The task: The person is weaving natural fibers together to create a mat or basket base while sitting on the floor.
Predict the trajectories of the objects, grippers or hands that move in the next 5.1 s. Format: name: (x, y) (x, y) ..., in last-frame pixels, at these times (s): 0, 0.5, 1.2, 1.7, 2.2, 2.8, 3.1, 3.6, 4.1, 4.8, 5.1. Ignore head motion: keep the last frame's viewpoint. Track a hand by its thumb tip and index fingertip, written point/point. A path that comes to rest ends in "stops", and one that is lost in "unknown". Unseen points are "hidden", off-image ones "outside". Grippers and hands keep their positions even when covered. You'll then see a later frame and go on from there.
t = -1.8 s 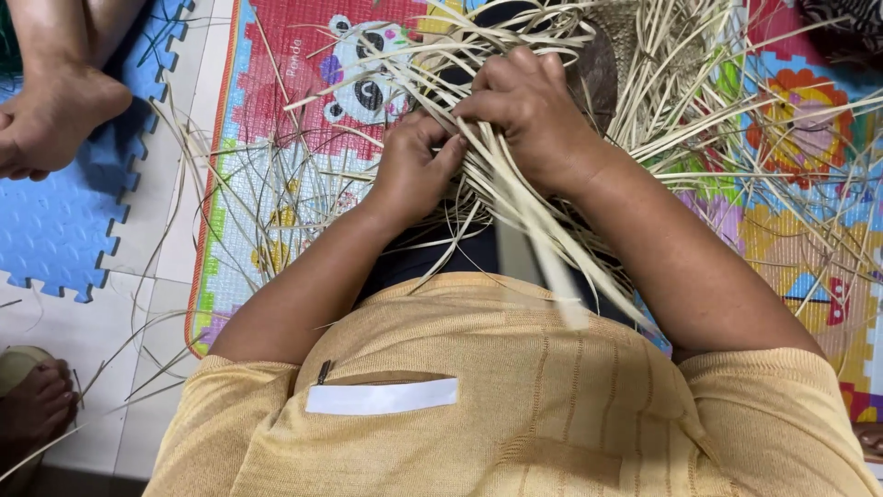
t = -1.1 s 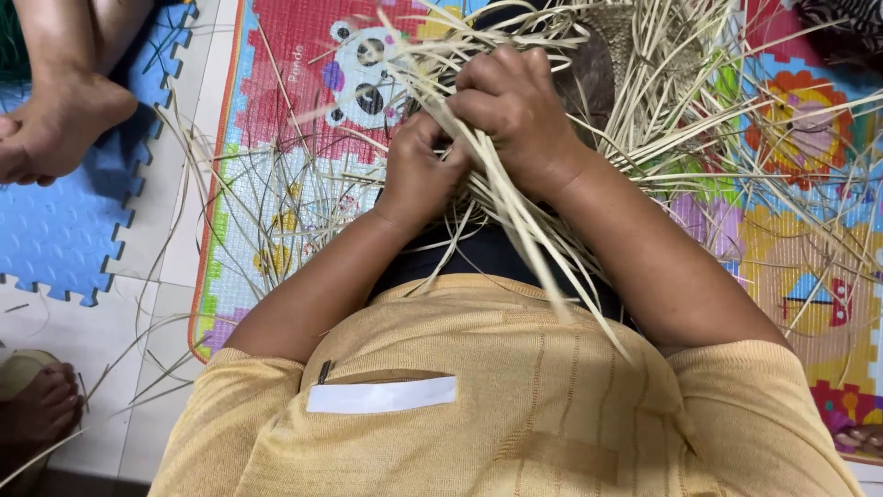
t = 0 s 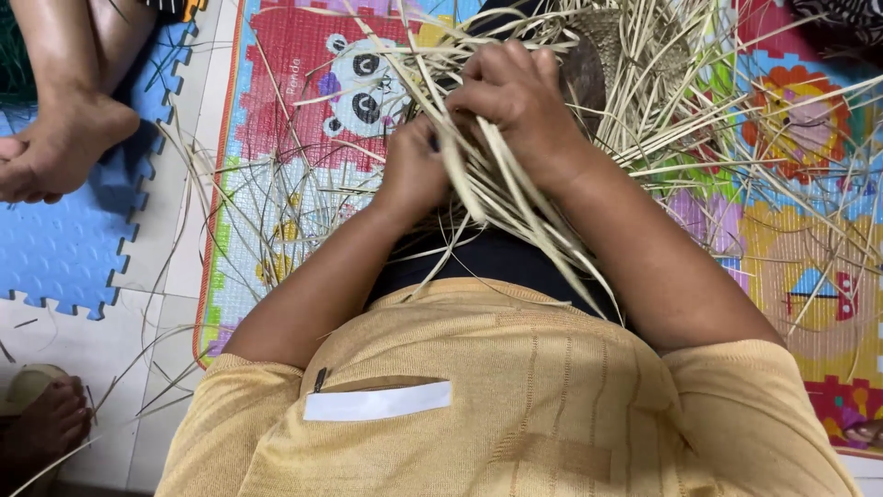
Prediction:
partly woven straw basket with loose strands: (502, 130) (504, 127) (507, 127) (507, 129) (510, 129) (508, 129) (510, 129) (516, 131) (513, 132) (526, 135) (535, 139)
left hand: (457, 144)/(455, 131) (468, 126)/(469, 130) (468, 134)/(458, 133) (465, 135)/(458, 131) (472, 130)/(466, 138) (476, 111)/(480, 118) (473, 117)/(482, 118) (463, 137)/(470, 136) (480, 110)/(484, 115) (486, 101)/(489, 116) (486, 119)/(486, 122)
right hand: (446, 112)/(449, 113) (477, 141)/(479, 138) (489, 102)/(480, 113) (502, 133)/(491, 133) (482, 106)/(486, 103) (498, 124)/(492, 122) (494, 123)/(495, 123) (488, 69)/(489, 72) (516, 127)/(520, 108) (497, 116)/(494, 124) (490, 97)/(491, 98)

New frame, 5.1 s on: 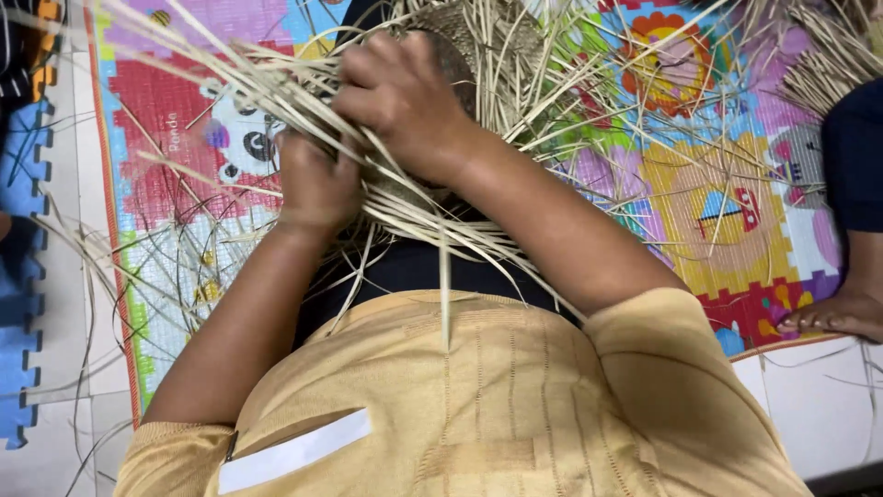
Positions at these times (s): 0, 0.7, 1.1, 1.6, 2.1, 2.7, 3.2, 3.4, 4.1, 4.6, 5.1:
partly woven straw basket with loose strands: (403, 144) (411, 148) (401, 158) (382, 154) (372, 152) (369, 152) (369, 155) (382, 145) (373, 146) (393, 138) (391, 132)
left hand: (351, 137)/(353, 139) (276, 71)/(293, 90) (210, 109)/(218, 127) (324, 178)/(332, 181) (321, 178)/(331, 185) (322, 177)/(329, 184) (326, 182)/(322, 187) (326, 181)/(322, 189) (354, 109)/(336, 127) (356, 117)/(347, 118) (366, 112)/(348, 130)
right hand: (338, 117)/(341, 118) (404, 202)/(417, 225) (432, 202)/(448, 214) (357, 181)/(377, 171) (353, 173)/(366, 163) (336, 172)/(339, 176) (312, 154)/(317, 172) (254, 86)/(253, 91) (383, 188)/(372, 147) (378, 105)/(373, 83) (387, 145)/(385, 140)

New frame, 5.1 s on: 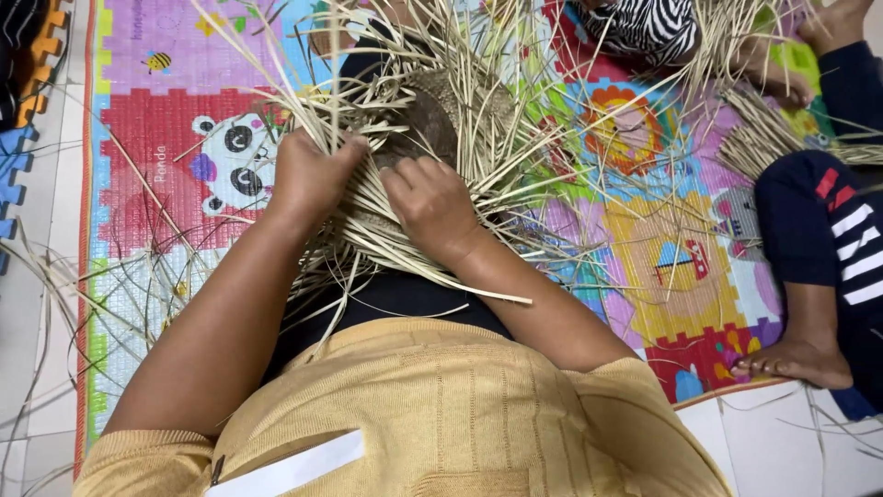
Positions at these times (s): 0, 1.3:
right hand: (389, 182)/(387, 177) (428, 240)/(426, 234)

